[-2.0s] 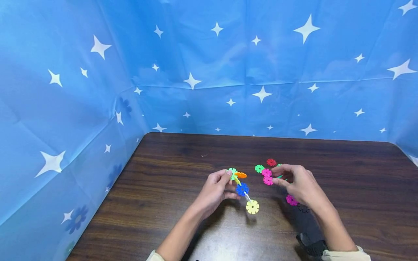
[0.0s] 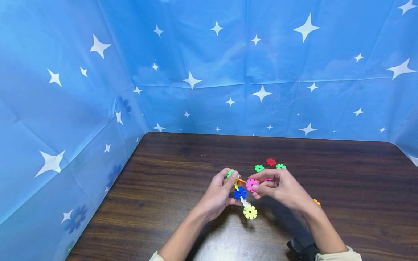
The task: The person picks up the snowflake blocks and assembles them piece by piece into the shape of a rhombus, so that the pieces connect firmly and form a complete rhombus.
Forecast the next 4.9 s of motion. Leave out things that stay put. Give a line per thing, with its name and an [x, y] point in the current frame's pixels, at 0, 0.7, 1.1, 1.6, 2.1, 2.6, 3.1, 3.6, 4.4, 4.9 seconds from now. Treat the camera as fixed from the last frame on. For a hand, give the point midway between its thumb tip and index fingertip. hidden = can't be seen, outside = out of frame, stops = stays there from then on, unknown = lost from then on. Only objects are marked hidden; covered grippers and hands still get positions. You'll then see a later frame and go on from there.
pink snowflake block: [252, 185] [252, 185] [252, 186] [243, 177] [245, 177] [249, 181] [250, 182] [248, 183] [240, 175] [242, 175]
brown snowflake block: hidden hidden hidden hidden hidden [271, 189] [262, 183] [259, 184] [250, 177] [252, 177]
right hand: [244, 180] [243, 180] [243, 180] [271, 186] unknown

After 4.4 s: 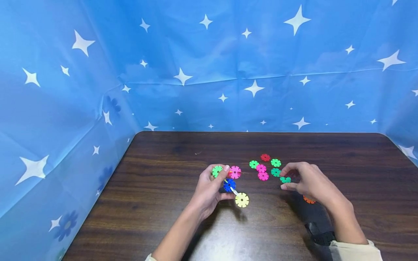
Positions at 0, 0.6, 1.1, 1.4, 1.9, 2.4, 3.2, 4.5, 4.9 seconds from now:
orange snowflake block: [310, 199] [308, 198] [285, 189] [275, 183] [264, 181] [262, 180] [260, 180] [251, 175] [251, 173]
pink snowflake block: [263, 175] [263, 175] [263, 175] [263, 175] [263, 175] [263, 175] [263, 175] [263, 175] [267, 184]
left hand: [223, 164] [226, 168] [231, 171] [230, 171] [230, 170] [230, 170] [230, 170] [225, 168] [225, 166]
right hand: [273, 181] [296, 196] [275, 186] [266, 179] [256, 179] [253, 177] [251, 177] [254, 174] [253, 183]

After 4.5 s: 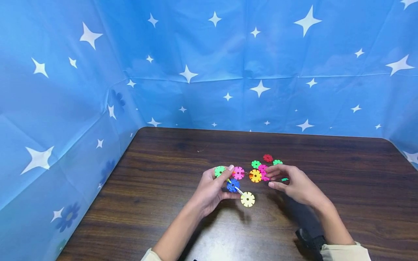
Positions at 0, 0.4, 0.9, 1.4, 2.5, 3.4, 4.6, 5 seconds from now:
multicolored snowflake block assembly: [234, 185] [234, 184] [236, 186] [234, 184] [239, 195] [241, 198] [240, 190] [240, 188]
pink snowflake block: [238, 173] [238, 172] [241, 173] [237, 172] [239, 182] [239, 188] [235, 177] [235, 175]
brown snowflake block: [247, 174] [246, 172] [250, 174] [245, 172] [247, 179] [245, 183] [241, 173] [241, 172]
orange snowflake block: [255, 175] [255, 174] [258, 175] [254, 173] [253, 174] [251, 177] [247, 167] [247, 166]
pink snowflake block: [265, 177] [270, 185] [274, 191] [267, 179] [264, 176] [259, 177] [257, 168] [257, 166]
dark green snowflake block: [285, 180] hidden hidden hidden hidden hidden [289, 187] [292, 185]
left hand: [228, 167] [228, 165] [231, 167] [228, 165] [234, 176] [240, 171] [236, 168] [236, 167]
right hand: [257, 174] [255, 184] [261, 187] [257, 178] [254, 176] [251, 176] [274, 184] [276, 181]

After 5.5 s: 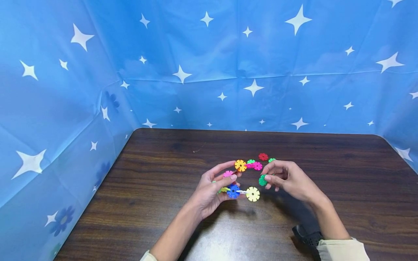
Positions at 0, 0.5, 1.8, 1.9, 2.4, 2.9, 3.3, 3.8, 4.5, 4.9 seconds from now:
multicolored snowflake block assembly: [234, 188] [233, 184] [227, 175] stops
pink snowflake block: [228, 175] [225, 172] [216, 167] [216, 167] [219, 168] stops
brown snowflake block: [234, 171] [232, 168] [220, 162] [220, 162] [224, 163] stops
orange snowflake block: [240, 166] [237, 163] [224, 156] [224, 156] [228, 157] stops
pink snowflake block: [250, 166] [247, 162] [234, 154] [233, 154] [237, 155] [241, 160] stops
dark green snowflake block: [263, 180] [258, 183] [250, 171] [250, 172] [250, 171] [252, 175] [251, 173] [251, 170] stops
left hand: [229, 166] [226, 162] [216, 157] stops
right hand: [256, 174] [251, 176] [237, 168] [237, 169] [231, 172] [233, 176] [231, 173] [231, 175] [239, 160] [240, 164]

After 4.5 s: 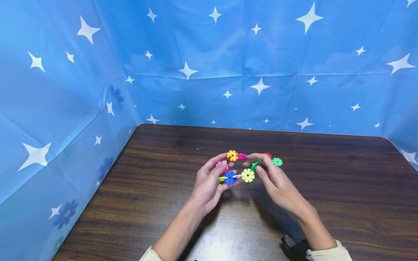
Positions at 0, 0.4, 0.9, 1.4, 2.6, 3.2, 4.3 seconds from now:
right hand: [243, 161] [244, 165] [239, 165] [237, 171] [238, 167] [240, 172] [240, 174]

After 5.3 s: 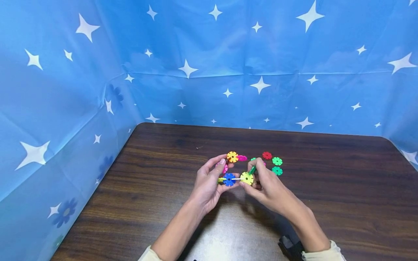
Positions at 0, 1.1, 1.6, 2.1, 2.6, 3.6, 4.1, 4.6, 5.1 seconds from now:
multicolored snowflake block assembly: [232, 175] [230, 170] [232, 172] [237, 174] [239, 176] [242, 180] [242, 179] [244, 182] [243, 184]
pink snowflake block: [224, 168] [222, 165] [224, 166] [228, 166] [231, 168] [234, 171] [233, 170] [236, 174] [236, 176]
brown snowflake block: [229, 162] [225, 158] [229, 160] [235, 160] [237, 161] [240, 165] [240, 165] [242, 168] [242, 170]
orange snowflake block: [233, 157] [229, 152] [233, 153] [241, 155] [243, 156] [246, 159] [246, 159] [248, 161] [247, 163]
pink snowflake block: [242, 158] [240, 153] [243, 154] [251, 157] [254, 158] [256, 161] [256, 161] [258, 161] [257, 164]
dark green snowflake block: [252, 170] [251, 164] [253, 168] [258, 169] [263, 174] [267, 180] [267, 179] [268, 186] [266, 190]
dark green snowflake block: [277, 170] [277, 170] [275, 179] [273, 187] [267, 162] stops
left hand: [220, 155] [218, 152] [221, 154] [228, 158] [229, 159] [233, 162] [231, 161] [236, 164] [236, 166]
right hand: [238, 174] [240, 165] [259, 175] [263, 182] [258, 159] stops

